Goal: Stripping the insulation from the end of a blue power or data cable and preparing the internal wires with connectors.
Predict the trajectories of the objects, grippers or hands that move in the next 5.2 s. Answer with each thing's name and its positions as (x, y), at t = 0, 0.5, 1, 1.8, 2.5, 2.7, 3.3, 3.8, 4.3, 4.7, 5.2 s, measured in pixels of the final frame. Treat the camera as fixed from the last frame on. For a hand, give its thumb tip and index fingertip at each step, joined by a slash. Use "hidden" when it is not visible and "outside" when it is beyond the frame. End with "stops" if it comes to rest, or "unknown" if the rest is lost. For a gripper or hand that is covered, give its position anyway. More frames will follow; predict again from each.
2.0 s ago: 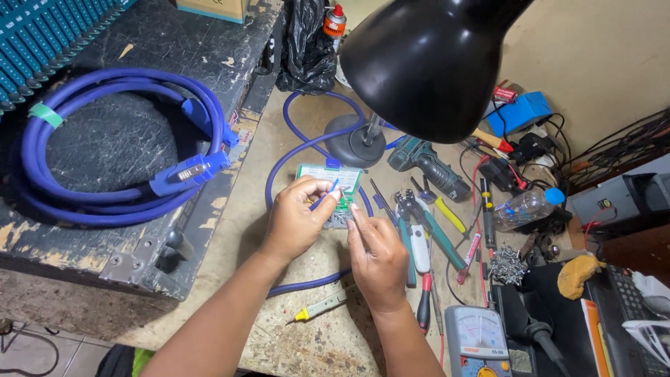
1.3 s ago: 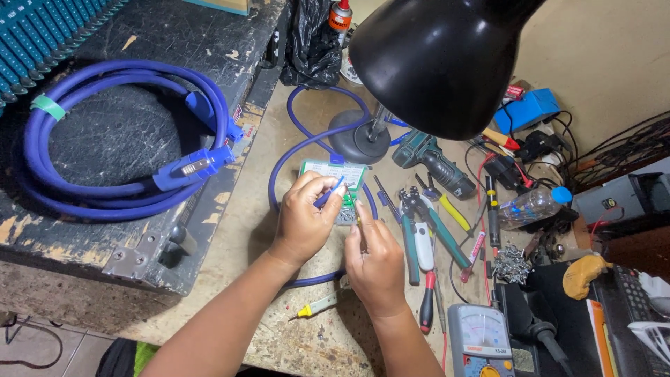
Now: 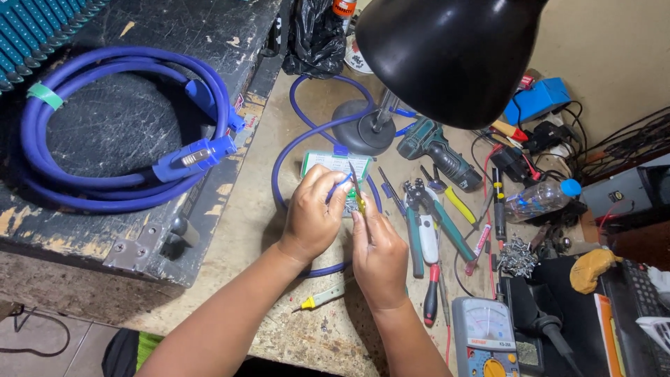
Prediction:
blue cable with stripped end: (333, 191) (330, 190) (338, 186) (343, 189) (344, 190) (342, 194) (352, 206) (352, 206) (353, 212) (346, 208) (337, 203)
yellow utility knife: (359, 199) (354, 198) (360, 203) (365, 203) (381, 206) (419, 204) (398, 198) stops
left hand: (345, 182)/(346, 179) (340, 183)/(342, 179) (343, 184)/(347, 179) (348, 187)/(345, 188) (349, 188)/(346, 194) (357, 192)/(353, 202) (365, 200)/(362, 209) (368, 203)/(370, 198) (371, 210)/(374, 208) (365, 206)/(368, 202) (354, 201)/(358, 197)
right hand: (356, 215)/(361, 193) (349, 215)/(357, 196) (353, 218)/(360, 199) (356, 218)/(359, 198) (373, 210)/(375, 196) (416, 207)/(422, 198) (373, 211)/(371, 207) (383, 206)/(379, 204) (385, 210)/(378, 228) (382, 202)/(374, 227) (370, 202)/(361, 201)

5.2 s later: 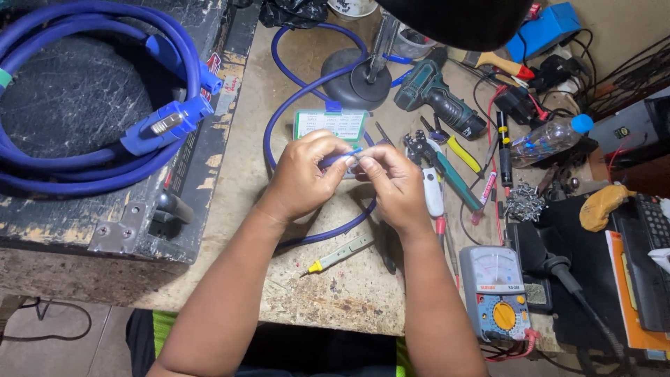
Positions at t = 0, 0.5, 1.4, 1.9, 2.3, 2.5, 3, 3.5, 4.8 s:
blue cable with stripped end: (331, 161) (338, 168) (339, 168) (327, 157) (296, 137) (297, 138) (304, 140) (311, 121) (309, 126)
left hand: (349, 158)/(353, 152) (355, 167)/(360, 161) (355, 165)/(359, 161) (341, 152)/(348, 148) (307, 127)/(308, 123) (308, 129)/(310, 124) (316, 131)/(318, 126) (319, 123)/(314, 114) (319, 123)/(315, 112)
right hand: (366, 157)/(357, 157) (373, 154)/(369, 181) (378, 147)/(371, 179) (416, 145)/(413, 165) (338, 170)/(335, 165) (335, 169)/(332, 169) (323, 162)/(326, 160) (330, 167)/(326, 163) (328, 169)/(327, 167)

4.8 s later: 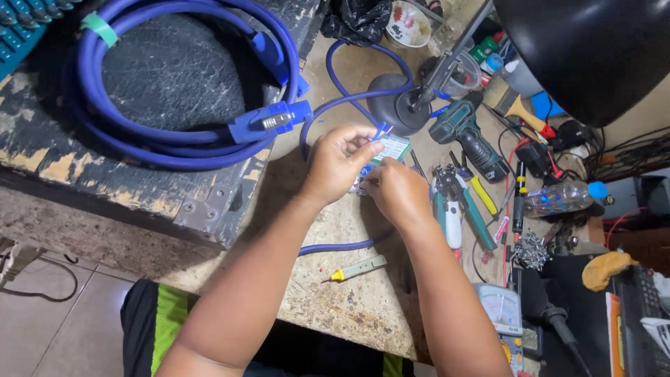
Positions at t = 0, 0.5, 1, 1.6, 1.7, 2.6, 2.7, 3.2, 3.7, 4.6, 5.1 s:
blue cable with stripped end: (370, 143) (376, 146) (363, 134) (367, 135) (368, 138) (382, 178) stops
small wire ferrule: hidden hidden hidden (382, 182) (400, 180) (408, 175) (407, 176) (407, 175) (405, 177) (400, 181) (399, 179)
left hand: (381, 143)/(377, 132) (385, 148)/(381, 137) (374, 135)/(367, 126) (377, 136)/(371, 128) (378, 140)/(372, 131) (394, 178)/(404, 170) (397, 179)/(403, 170) (397, 180)/(404, 170) (397, 180)/(405, 171) (406, 190)/(410, 178) (405, 185)/(406, 175)
right hand: (371, 186)/(369, 184) (364, 186)/(362, 182) (360, 188)/(360, 182) (371, 181)/(374, 182) (387, 178)/(388, 174) (423, 176)/(430, 167) (422, 175)/(428, 168) (422, 175)/(428, 168) (415, 178)/(422, 165) (409, 180)/(406, 177) (410, 180)/(405, 173)

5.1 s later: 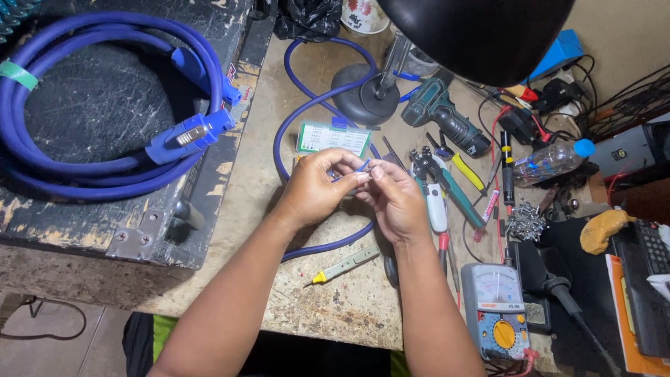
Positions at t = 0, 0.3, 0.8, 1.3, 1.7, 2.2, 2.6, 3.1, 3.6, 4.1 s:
right hand: (376, 170)/(371, 164) (366, 173)/(367, 166) (369, 182)/(373, 170) (378, 172)/(374, 163) (378, 172)/(375, 166) (379, 173)/(372, 161) (381, 168)/(376, 164) (381, 170)/(376, 169) (368, 175)/(372, 169) (387, 169)/(380, 162)

